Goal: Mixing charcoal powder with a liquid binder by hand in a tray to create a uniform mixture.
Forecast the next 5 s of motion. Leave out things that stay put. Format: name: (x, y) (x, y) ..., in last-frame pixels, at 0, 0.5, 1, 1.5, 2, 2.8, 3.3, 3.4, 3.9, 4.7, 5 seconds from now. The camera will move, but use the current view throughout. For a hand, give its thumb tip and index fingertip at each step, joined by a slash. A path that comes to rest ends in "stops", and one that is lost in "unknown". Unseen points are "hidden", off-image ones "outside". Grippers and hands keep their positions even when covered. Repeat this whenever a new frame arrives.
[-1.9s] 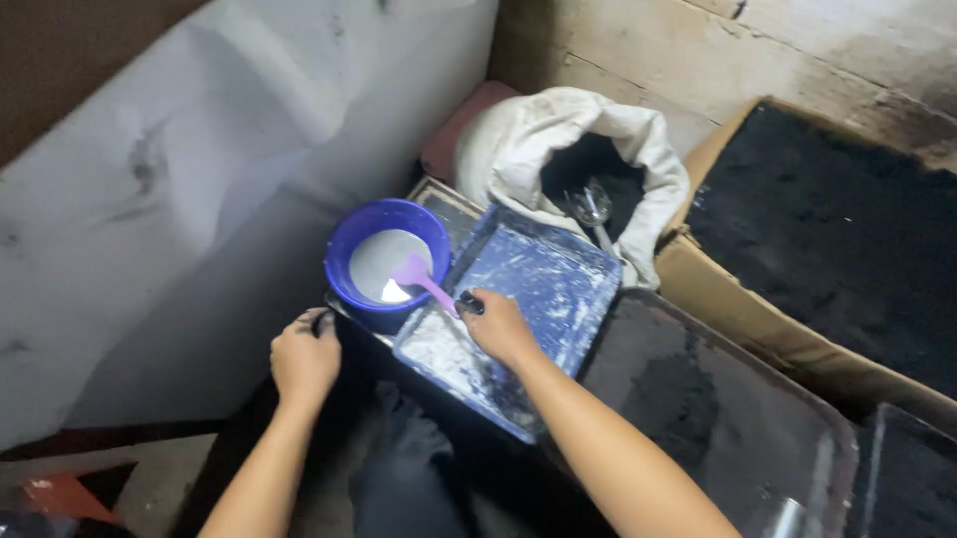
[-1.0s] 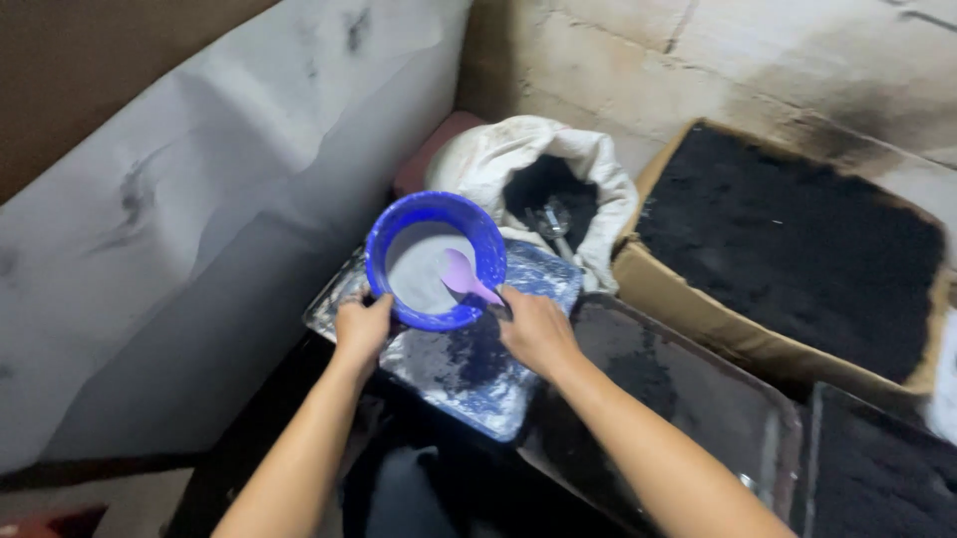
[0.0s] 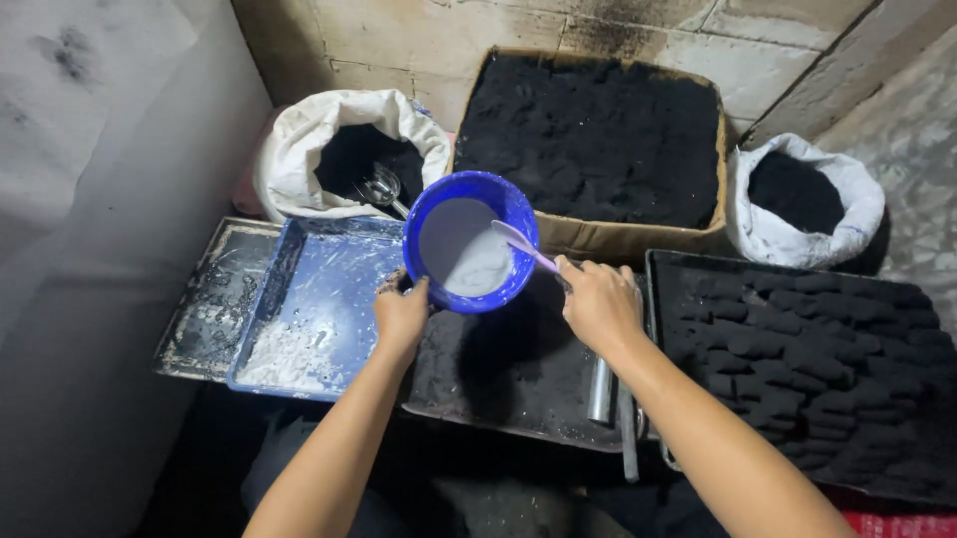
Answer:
blue plastic bowl: (471, 242) (485, 238) (493, 236) (496, 237) (499, 237) (494, 237) (470, 250) (461, 249) (330, 239) (189, 301) (187, 304)
purple plastic spoon: (526, 247) (539, 251) (544, 252) (544, 252) (548, 252) (545, 249) (527, 253) (514, 251) (382, 254) (237, 301) (237, 304)
left hand: (431, 274)/(418, 269) (447, 267)/(431, 260) (450, 265)/(441, 256) (454, 264)/(445, 257) (457, 264)/(445, 259) (459, 265)/(450, 260) (438, 279)/(420, 280) (440, 276)/(421, 276) (296, 283)/(293, 281) (162, 337)/(157, 340) (165, 346)/(164, 348)
right hand: (573, 293)/(560, 271) (587, 297)/(572, 271) (592, 299)/(576, 271) (592, 299)/(578, 273) (595, 299)/(580, 274) (596, 296)/(581, 270) (564, 289)/(557, 265) (548, 284)/(543, 264) (431, 250)/(428, 238) (473, 299)/(469, 284) (500, 311)/(489, 299)

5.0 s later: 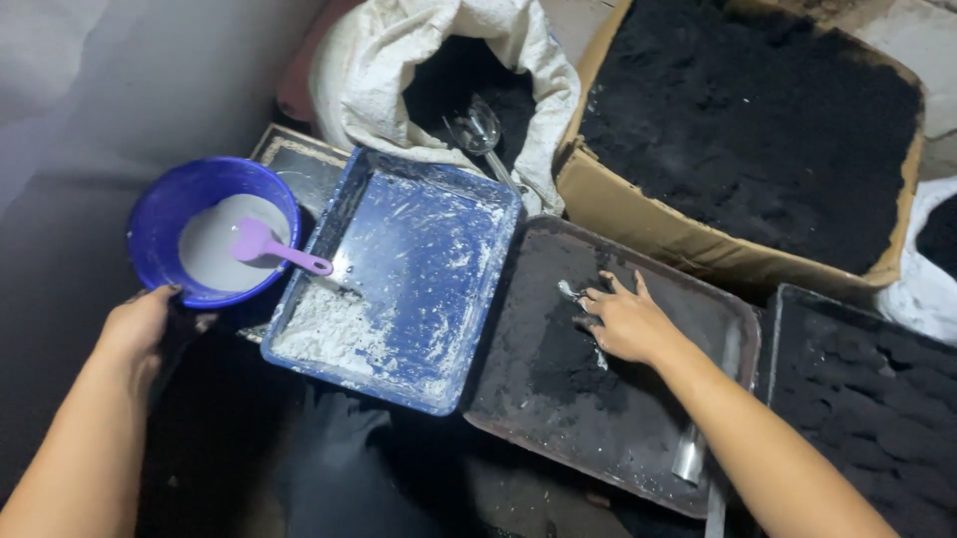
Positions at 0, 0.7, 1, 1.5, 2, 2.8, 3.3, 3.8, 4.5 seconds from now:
small heap of charcoal mixture: (582, 356) (581, 340) (579, 346) (585, 349) (586, 341) stops
left hand: (184, 284)/(182, 283) (103, 282)/(62, 276) (525, 417)/(547, 359) (579, 356)/(597, 314) (568, 316)/(583, 294) (610, 349)/(610, 332) (582, 388)/(607, 331) (584, 351)/(608, 335) (587, 359)/(614, 323)
right hand: (598, 326)/(582, 303) (632, 358)/(619, 313) (610, 367)/(610, 330) (614, 348)/(605, 316) (627, 326)/(613, 296) (612, 343)/(614, 304) (644, 383)/(646, 325) (626, 354)/(623, 325) (612, 334)/(605, 295)

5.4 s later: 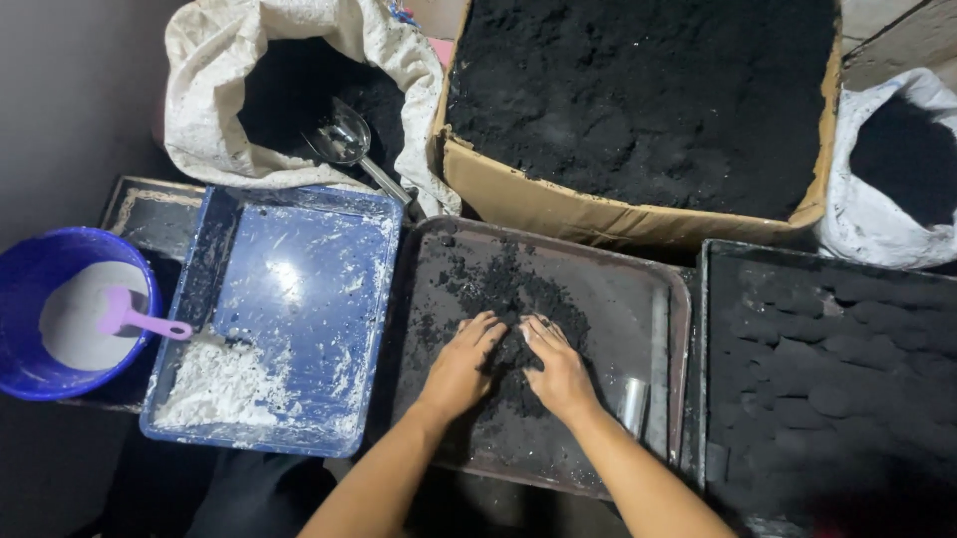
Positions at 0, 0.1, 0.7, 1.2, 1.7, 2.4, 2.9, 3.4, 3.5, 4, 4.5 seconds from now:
small heap of charcoal mixture: (511, 332) (512, 329) (495, 336) (509, 321) (506, 327) (506, 340) (508, 343) (532, 345) (533, 348) (527, 351) (521, 340)
left hand: (490, 369)/(503, 326) (495, 364)/(506, 321) (513, 378)/(462, 309) (510, 365)/(464, 281) (510, 335)/(492, 300) (515, 380)/(475, 307) (490, 354)/(497, 306) (524, 418)/(516, 328) (524, 410)/(518, 331) (525, 433)/(517, 330) (502, 363)/(517, 313)
right hand: (526, 369)/(523, 330) (528, 358)/(523, 324) (484, 311)/(470, 283) (539, 334)/(541, 304) (509, 329)/(521, 294) (493, 331)/(484, 305) (522, 340)/(504, 311) (554, 366)/(553, 315) (553, 365)/(561, 352) (558, 385)/(543, 357) (544, 366)/(530, 320)

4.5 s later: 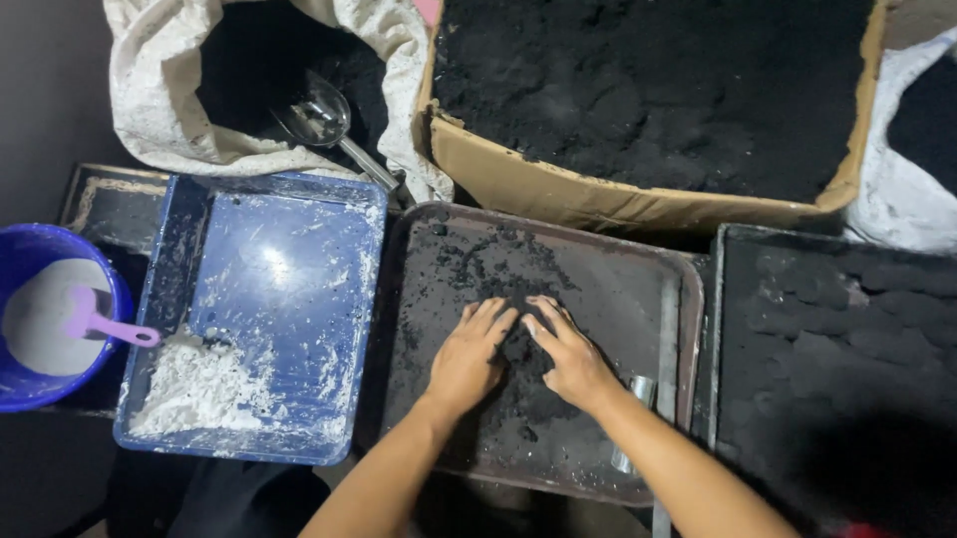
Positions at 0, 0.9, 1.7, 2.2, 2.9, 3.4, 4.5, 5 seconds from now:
left hand: (497, 365)/(513, 313) (535, 411)/(495, 321) (498, 406)/(490, 323) (507, 376)/(515, 305) (510, 450)/(502, 336) (487, 356)/(504, 315) (518, 366)/(492, 310) (506, 362)/(488, 308)
right hand: (543, 366)/(527, 320) (507, 361)/(500, 314) (528, 359)/(497, 310) (521, 337)/(537, 292) (552, 410)/(529, 337) (532, 343)/(518, 299) (505, 348)/(501, 311) (519, 338)/(503, 300)

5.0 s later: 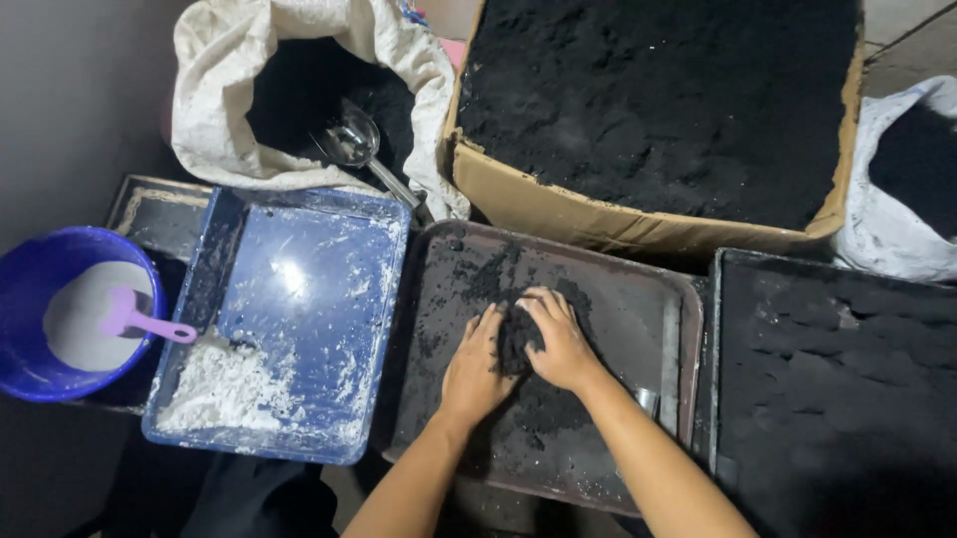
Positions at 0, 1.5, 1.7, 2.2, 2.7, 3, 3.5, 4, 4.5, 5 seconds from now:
small heap of charcoal mixture: (516, 338) (543, 345) (547, 335) (518, 335) (524, 320) (512, 333) (504, 355) (500, 347) (503, 357) (506, 361)
left hand: (519, 364)/(503, 313) (532, 388)/(534, 319) (529, 362)/(530, 328) (515, 381)/(509, 309) (519, 346)/(522, 318) (518, 391)/(481, 320) (494, 422)/(483, 330) (497, 400)/(484, 316) (474, 395)/(466, 326) (504, 371)/(481, 315)
right hand: (530, 344)/(516, 307) (534, 401)/(559, 328) (554, 388)/(599, 363) (523, 353)/(519, 312) (547, 316)/(544, 302) (512, 306)/(497, 273) (498, 407)/(506, 320) (510, 350)/(505, 310) (522, 333)/(511, 316) (513, 343)/(501, 323)

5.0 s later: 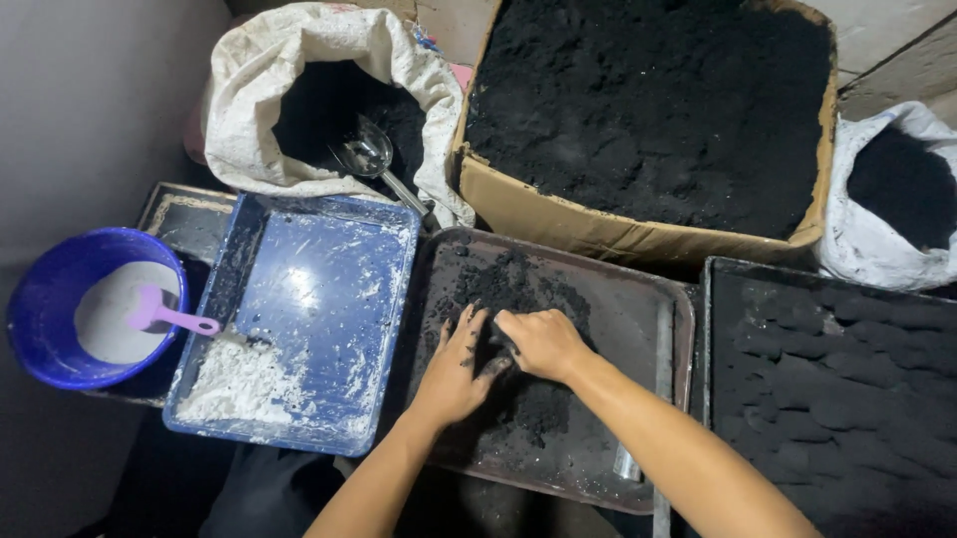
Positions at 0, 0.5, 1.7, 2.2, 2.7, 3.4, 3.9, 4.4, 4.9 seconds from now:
small heap of charcoal mixture: (508, 359) (511, 360) (513, 337) (528, 328) (523, 341) (525, 347) (512, 352) (511, 362) (515, 352)
left hand: (507, 365)/(485, 314) (520, 433)/(490, 322) (530, 397)/(488, 320) (502, 276)/(484, 245) (520, 369)/(512, 307) (515, 370)/(515, 313) (494, 362)/(507, 325) (499, 403)/(500, 339) (508, 386)/(511, 318)
right hand: (515, 344)/(503, 325) (505, 375)/(498, 329) (509, 289)/(506, 259) (572, 295)/(571, 277) (529, 356)/(530, 313) (540, 357)/(533, 317) (522, 365)/(518, 318) (531, 371)/(513, 325) (529, 372)/(525, 318)

